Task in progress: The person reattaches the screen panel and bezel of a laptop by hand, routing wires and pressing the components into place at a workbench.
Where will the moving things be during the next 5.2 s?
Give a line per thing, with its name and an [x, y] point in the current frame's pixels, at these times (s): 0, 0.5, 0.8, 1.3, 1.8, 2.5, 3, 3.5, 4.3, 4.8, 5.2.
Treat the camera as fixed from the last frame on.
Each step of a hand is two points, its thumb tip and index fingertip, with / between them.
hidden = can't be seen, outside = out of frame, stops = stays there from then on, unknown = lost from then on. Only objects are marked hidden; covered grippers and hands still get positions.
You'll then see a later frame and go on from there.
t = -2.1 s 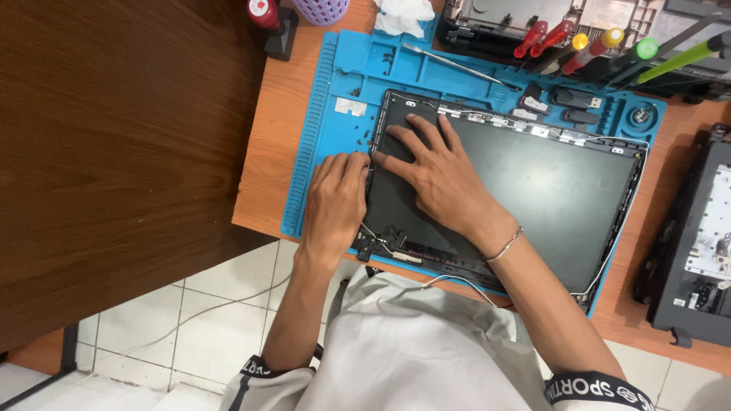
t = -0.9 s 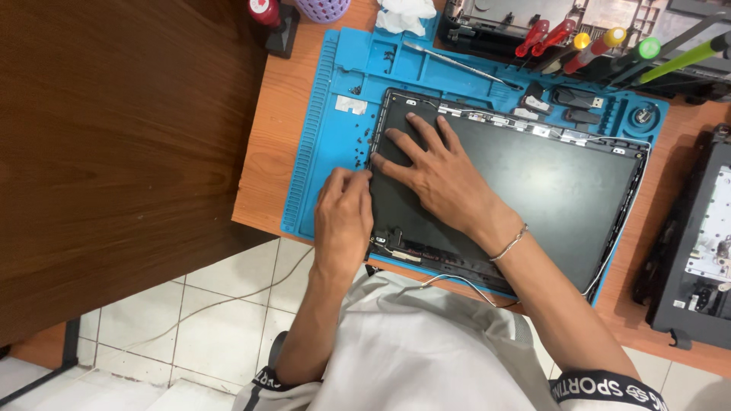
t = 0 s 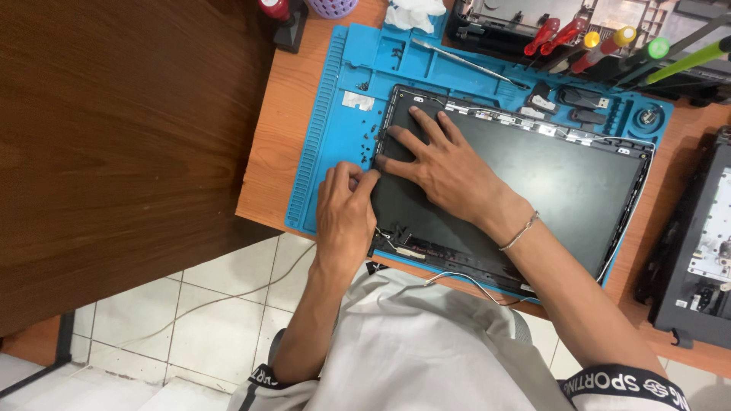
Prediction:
thin dark antenna wire: [372, 186] [371, 186] [364, 183] [373, 189] [369, 193] [367, 203] [365, 206] [363, 209] [360, 221] stops
left hand: [365, 194]/[374, 174] [364, 189]/[371, 169] [360, 188]/[361, 173] [366, 196]/[370, 180] [362, 206]/[366, 191] [362, 219]/[362, 206] [358, 222]/[358, 206] [360, 225]/[360, 209] [356, 236]/[354, 221] stops
right hand: [420, 172]/[385, 159] [421, 179]/[384, 161] [431, 192]/[383, 160] [427, 193]/[380, 172] [424, 204]/[377, 170] [415, 200]/[374, 182] [410, 207]/[373, 194] [416, 220]/[366, 201] [407, 222]/[368, 207] stops

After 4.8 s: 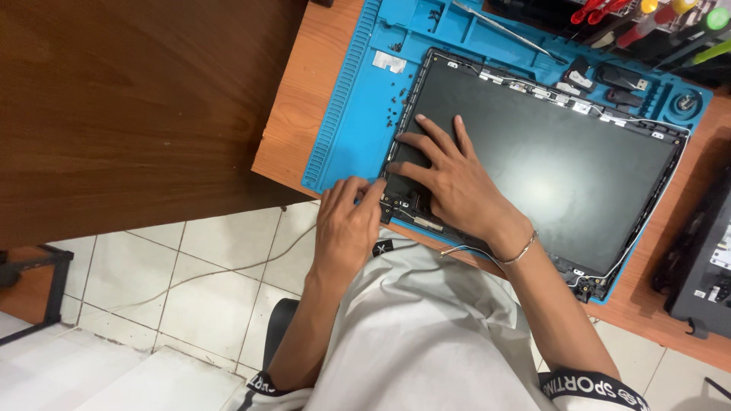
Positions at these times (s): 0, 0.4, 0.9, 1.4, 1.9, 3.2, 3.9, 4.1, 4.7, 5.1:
left hand: [376, 201]/[382, 182] [375, 200]/[380, 181] [376, 199]/[380, 180] [380, 198]/[372, 187] [375, 195]/[370, 196] [377, 194]/[370, 194] stops

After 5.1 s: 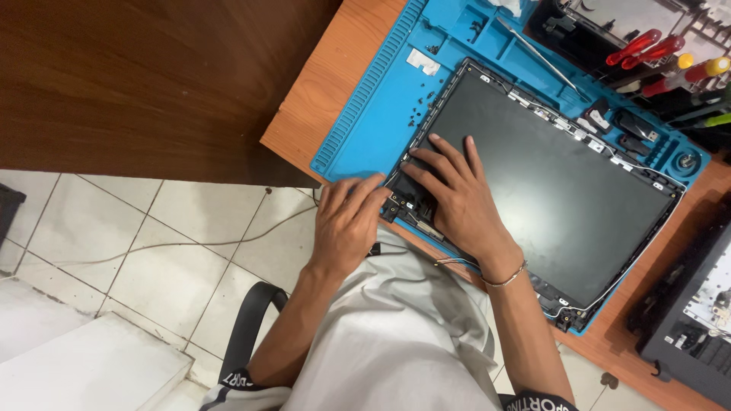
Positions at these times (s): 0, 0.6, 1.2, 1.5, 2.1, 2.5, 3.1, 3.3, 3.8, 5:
thin dark antenna wire: [387, 188] [390, 192] [390, 189] [386, 190] [384, 196] [387, 198] [388, 201] [389, 200] [391, 205] [393, 206]
left hand: [381, 201]/[384, 190] [370, 203]/[385, 193] [378, 199]/[388, 193] [371, 198]/[382, 191] [368, 203]/[378, 193] [363, 202]/[379, 196] [364, 200]/[377, 198] [362, 200]/[378, 197] [364, 212]/[384, 202] [353, 204]/[385, 193]
right hand: [429, 197]/[405, 168] [420, 200]/[390, 172] [413, 205]/[395, 182] [416, 206]/[396, 182] [427, 210]/[406, 195] [395, 229]/[401, 213] [405, 224]/[409, 209] [408, 217]/[411, 205] [396, 214]/[402, 201] [400, 221]/[405, 207]

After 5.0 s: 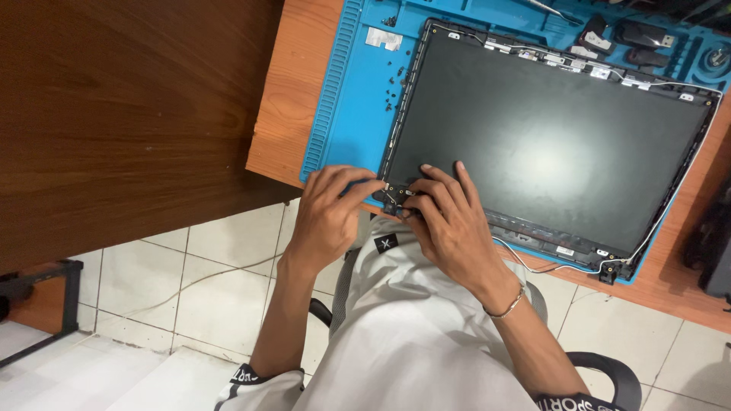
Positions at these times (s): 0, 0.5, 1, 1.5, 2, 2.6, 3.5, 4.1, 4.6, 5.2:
thin dark antenna wire: [388, 195] [391, 193] [389, 195] [395, 200] [398, 198] [402, 201] [405, 202] [404, 201] stops
left hand: [349, 202]/[378, 183] [361, 198]/[382, 186] [354, 201]/[374, 188] [366, 215]/[386, 196] [375, 212]/[390, 196] [397, 224]/[400, 202] [403, 200]/[396, 196] [404, 201]/[394, 198] [397, 204]/[395, 199] [360, 198]/[372, 187]
right hand: [399, 209]/[399, 193] [398, 208]/[399, 193] [400, 203]/[402, 191] [414, 215]/[421, 209] [424, 201]/[428, 194] [424, 220]/[430, 214] [425, 227]/[421, 214] [423, 228]/[415, 212] [423, 226]/[418, 207] [433, 214]/[436, 205]

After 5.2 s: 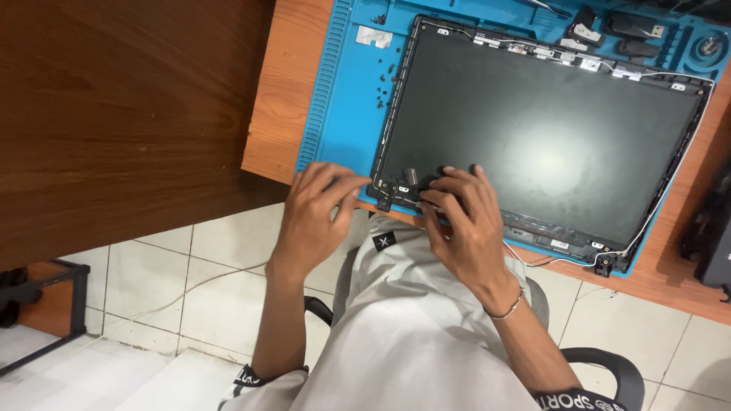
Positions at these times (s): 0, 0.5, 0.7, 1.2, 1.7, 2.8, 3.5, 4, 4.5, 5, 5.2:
black display cable with connector: [411, 177] [411, 177] [411, 177] [397, 204] [379, 221] [387, 227] [404, 224] [416, 221] hidden hidden hidden
left hand: [353, 193]/[364, 182] [383, 195]/[389, 169] [391, 191]/[388, 173] [401, 212]/[401, 204] [371, 217]/[372, 209] [380, 220]/[382, 212] [383, 230]/[392, 214] [403, 198]/[402, 197] [545, 264]/[553, 245] [550, 237]/[564, 208] [549, 236]/[562, 207]
right hand: [425, 207]/[428, 197] [442, 214]/[441, 205] [455, 215]/[455, 206] [467, 213]/[479, 188] [457, 208]/[462, 187] [416, 218]/[412, 199] [422, 223]/[418, 202] [580, 234]/[576, 215] [639, 253]/[650, 232] [641, 235]/[680, 215] [645, 234]/[680, 215]

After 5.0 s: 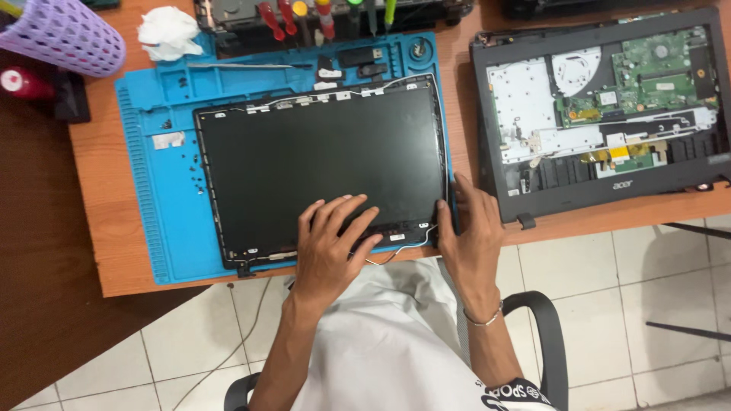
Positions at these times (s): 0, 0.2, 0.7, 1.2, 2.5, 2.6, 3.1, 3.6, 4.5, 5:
left hand: [379, 237]/[375, 210] [376, 238]/[371, 211] [213, 217]/[203, 204] [201, 215]/[191, 203] [340, 85]/[338, 80] [332, 82]/[338, 74] [293, 87]/[301, 83] [290, 87]/[300, 86] [299, 103]/[312, 89] [320, 103]/[327, 90]
right hand: [443, 202]/[458, 175] [442, 201]/[455, 176] [443, 174]/[456, 147] [427, 166]/[438, 148] [414, 72]/[414, 70] [415, 70]/[415, 69] [400, 79]/[404, 72] [376, 95]/[387, 84] [376, 94]/[385, 90] [370, 103]/[373, 94]

